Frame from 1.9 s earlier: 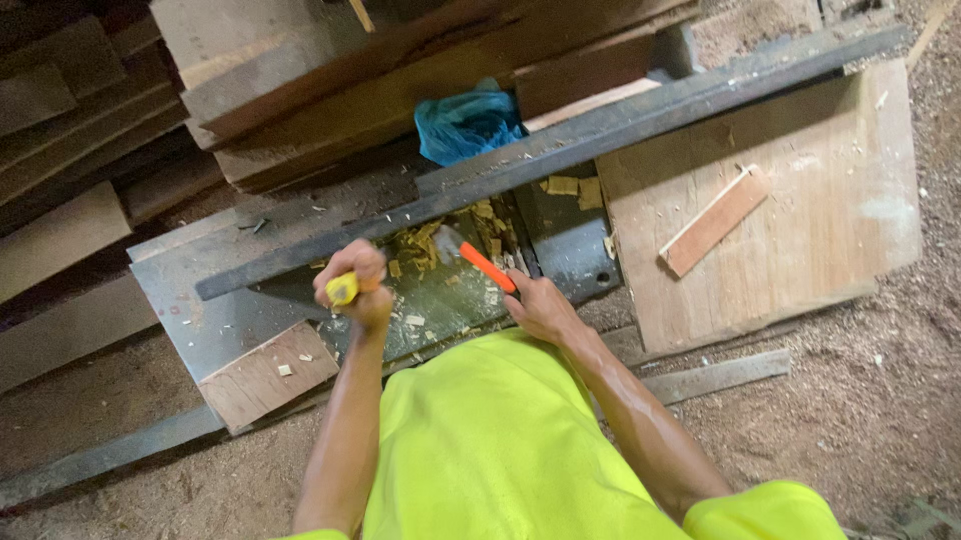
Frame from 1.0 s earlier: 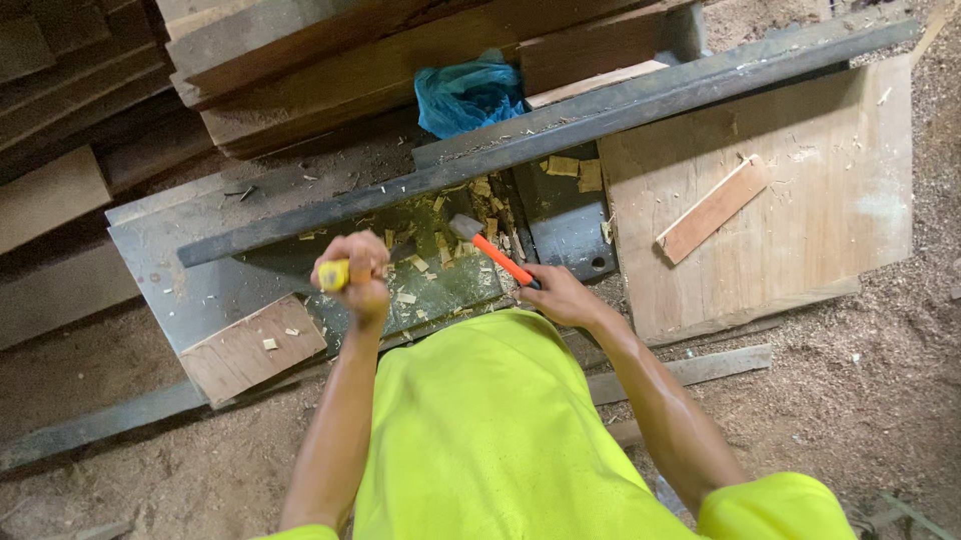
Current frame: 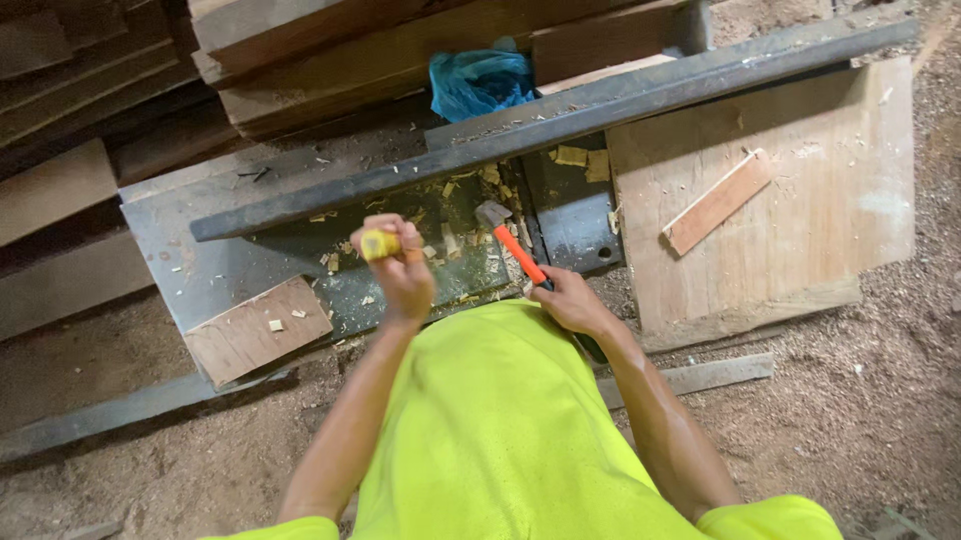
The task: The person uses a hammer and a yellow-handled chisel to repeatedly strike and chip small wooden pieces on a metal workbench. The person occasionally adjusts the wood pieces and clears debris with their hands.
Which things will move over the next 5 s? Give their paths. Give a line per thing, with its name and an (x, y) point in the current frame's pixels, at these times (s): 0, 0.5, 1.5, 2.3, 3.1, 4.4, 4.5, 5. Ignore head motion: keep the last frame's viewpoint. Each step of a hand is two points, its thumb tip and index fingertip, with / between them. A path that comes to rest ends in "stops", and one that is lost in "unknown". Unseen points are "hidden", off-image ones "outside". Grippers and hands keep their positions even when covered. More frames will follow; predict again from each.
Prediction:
orange-handled claw hammer: (515, 251) (468, 216) (519, 222) (523, 284) (647, 212) (552, 213) (559, 218) (567, 220)
yellow-handled chisel: (381, 245) (404, 248) (417, 230) (453, 225) (473, 245) (467, 209) (459, 217) (431, 191)
left hand: (405, 224)/(395, 229) (428, 237)/(409, 237) (443, 224)/(431, 222) (480, 228)/(474, 227) (494, 250)/(478, 245) (488, 222)/(482, 212) (488, 212)/(475, 213) (463, 192)/(453, 202)
right hand: (528, 291)/(530, 284) (490, 261)/(488, 250) (534, 268)/(533, 266) (557, 325)/(571, 309) (634, 328)/(629, 328) (571, 280)/(577, 287) (577, 285)/(583, 291) (583, 293)/(588, 288)

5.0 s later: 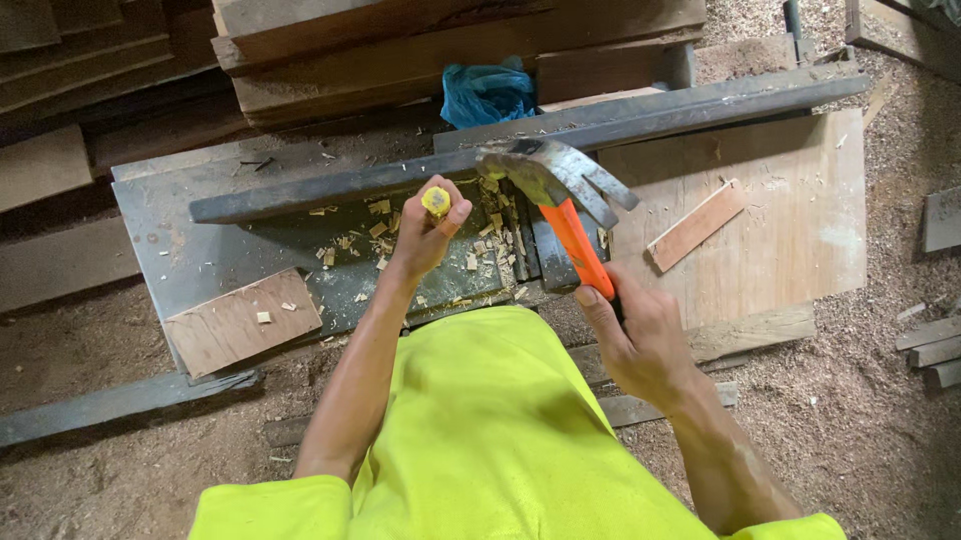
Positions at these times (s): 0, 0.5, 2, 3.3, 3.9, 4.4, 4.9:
orange-handled claw hammer: (568, 225) (563, 231) (538, 225) (564, 218) (600, 259) (570, 211) (546, 213)
yellow-handled chisel: (435, 201) (435, 198) (465, 196) (404, 190) (450, 213) (443, 212) (384, 202)
left hand: (466, 204)/(455, 213) (467, 201)/(456, 211) (493, 197)/(487, 198) (443, 193)/(430, 206) (478, 213)/(471, 221) (480, 212)/(469, 222) (426, 194)/(415, 206)
right hand: (581, 291)/(584, 289) (580, 298)/(583, 287) (577, 277)/(585, 281) (566, 281)/(570, 291) (570, 289)/(572, 282) (605, 276)/(611, 265) (572, 269)/(583, 274)

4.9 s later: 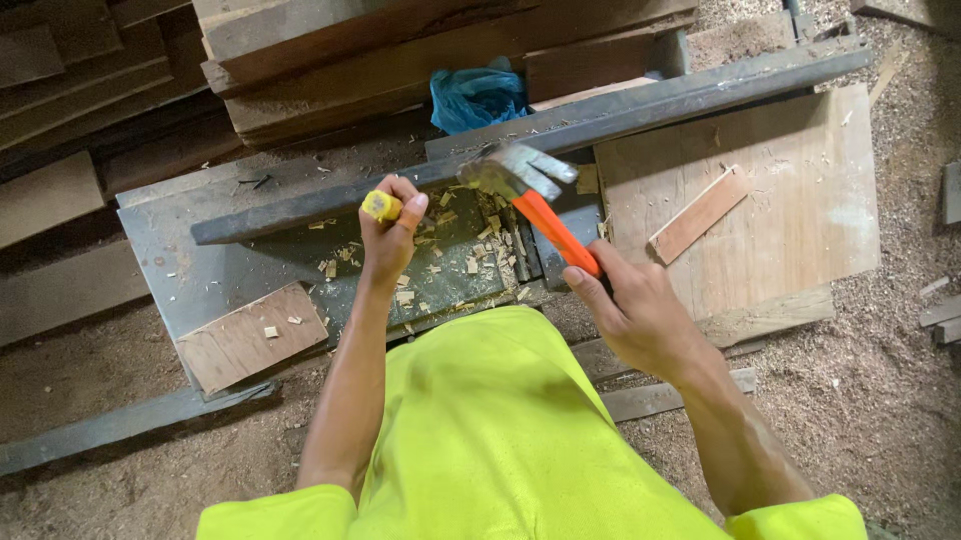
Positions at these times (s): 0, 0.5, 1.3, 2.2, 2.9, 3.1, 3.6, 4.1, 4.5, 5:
orange-handled claw hammer: (542, 214) (526, 199) (504, 224) (515, 228) (596, 208) (598, 217) (592, 243) (578, 236) (556, 256) (539, 249)
yellow-handled chisel: (381, 207) (424, 194) (451, 216) (372, 249) (439, 242) (518, 190) (514, 174) (457, 193) (423, 214) (401, 239)
small wood piece: hidden (563, 170) (563, 170) (563, 170) (563, 170) (563, 170) (571, 191) (528, 192) (458, 230) (458, 230)
small wood piece: (587, 179) (587, 179) (587, 179) (587, 179) (587, 179) (587, 179) (569, 184) (551, 190) (521, 223) (508, 223)
left hand: (423, 197)/(413, 210) (456, 191)/(446, 201) (475, 211)/(476, 202) (422, 242)/(409, 248) (492, 225)/(480, 237) (562, 187)/(541, 198) (557, 176)/(541, 189) (499, 175)/(491, 195) (466, 196)/(461, 212) (443, 222)/(435, 242)
right hand: (570, 271)/(582, 275) (568, 260)/(579, 259) (543, 270)/(560, 262) (538, 264)/(546, 270) (599, 247)/(607, 241) (596, 246)/(598, 246) (585, 265)/(584, 266) (571, 264)/(569, 262) (556, 284)/(555, 283) (550, 281)/(551, 282)

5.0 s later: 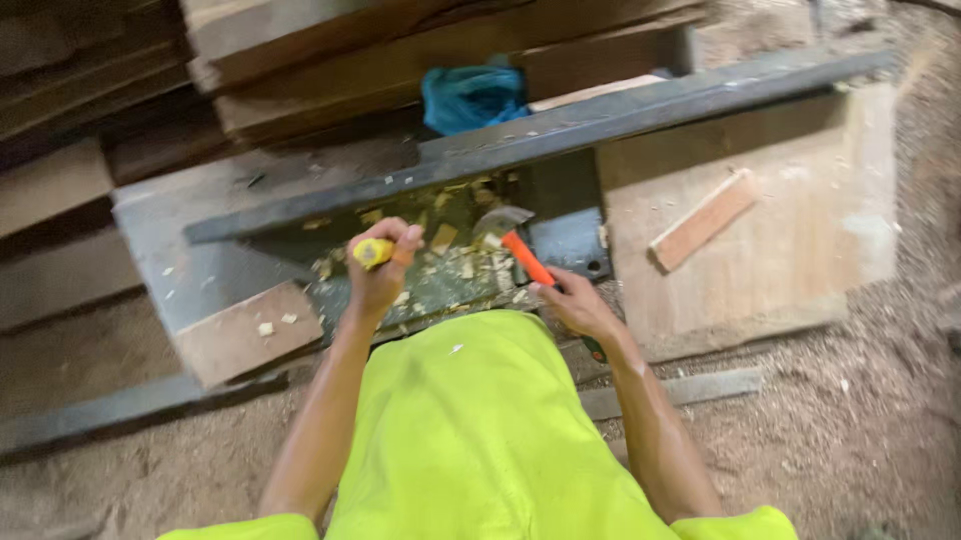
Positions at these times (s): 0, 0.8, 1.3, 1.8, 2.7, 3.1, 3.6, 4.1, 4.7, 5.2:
orange-handled claw hammer: (524, 255) (534, 260) (501, 262) (481, 246) (481, 274) (483, 278) (473, 270) (449, 297) (503, 357) (448, 308)
yellow-handled chisel: (372, 252) (372, 268) (353, 268) (370, 255) (333, 297) (348, 261) (374, 250) (394, 252) (404, 245) (401, 244)
small wood piece: (485, 237) (465, 236) (440, 232) (422, 247) (388, 275) (388, 275) hidden hidden hidden hidden
left hand: (415, 235)/(409, 255) (411, 241)/(407, 261) (390, 235)/(394, 255) (414, 241)/(408, 263) (367, 273)/(368, 294) (383, 245)/(377, 269) (400, 239)/(393, 260) (413, 242)/(408, 252) (420, 237)/(413, 255) (425, 237)/(415, 254)
right hand: (534, 290)/(536, 289) (537, 290)/(546, 293) (509, 294)/(517, 294) (493, 279)/(501, 275) (491, 305)/(498, 305) (492, 312)/(497, 311) (492, 326)/(503, 329) (481, 358)/(486, 367) (450, 393)/(448, 373) (476, 357)/(482, 348)

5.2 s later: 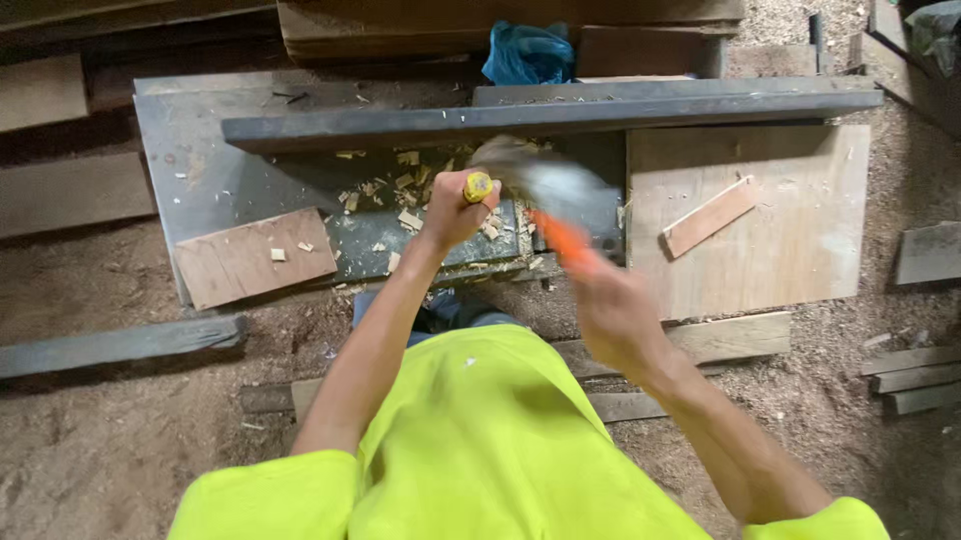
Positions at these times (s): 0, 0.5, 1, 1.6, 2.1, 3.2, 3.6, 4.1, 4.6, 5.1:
orange-handled claw hammer: (559, 225) (586, 216) (543, 199) (555, 221) (536, 243) (535, 213) (545, 208) (536, 209) stops
right hand: (594, 265)/(574, 276) (603, 258)/(577, 282) (590, 244)/(585, 277) (582, 273)/(592, 281) (568, 278)/(581, 290) (574, 262)/(584, 280) (576, 255)/(584, 274) (572, 256)/(585, 272) stops

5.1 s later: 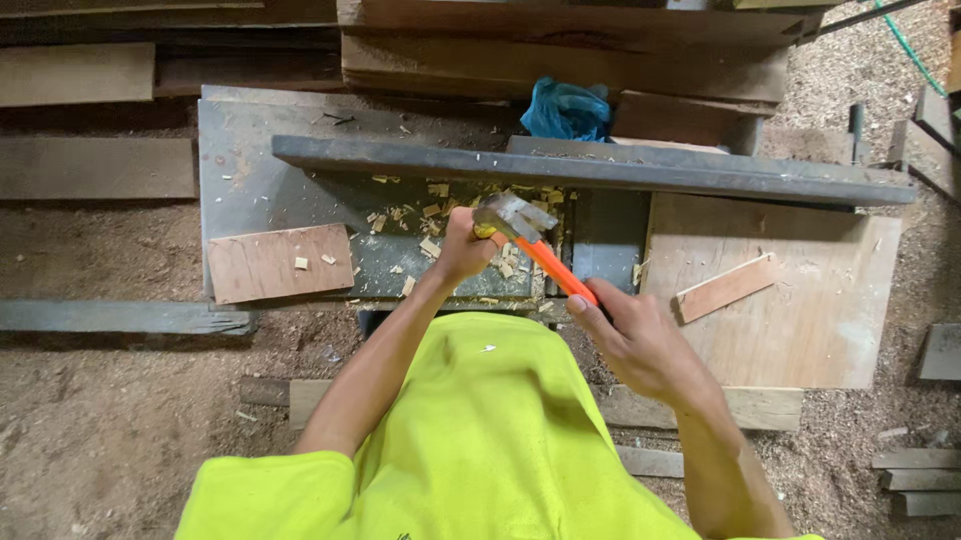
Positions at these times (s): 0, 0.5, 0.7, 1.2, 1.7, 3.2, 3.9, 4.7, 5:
orange-handled claw hammer: (544, 256) (542, 255) (552, 251) (539, 264) (539, 263) (566, 248) (587, 242) (539, 233) (527, 241)
yellow-handled chisel: (485, 228) (482, 231) (483, 228) (480, 236) (479, 234) (471, 227) (485, 239) (466, 226) (436, 219)
left hand: (503, 232)/(505, 239) (504, 231)/(504, 239) (504, 229)/(504, 235) (502, 232)/(511, 237) (497, 233)/(499, 241) (498, 226)/(476, 242) (503, 238)/(488, 253) (500, 226)/(481, 243) (481, 211)/(466, 231)
right hand: (571, 302)/(584, 323) (574, 304)/(580, 321) (580, 298)/(588, 318) (569, 306)/(581, 321) (568, 305)/(583, 324) (593, 303)/(602, 313) (594, 299)/(603, 275) (554, 272)/(559, 258) (540, 267)/(542, 252)

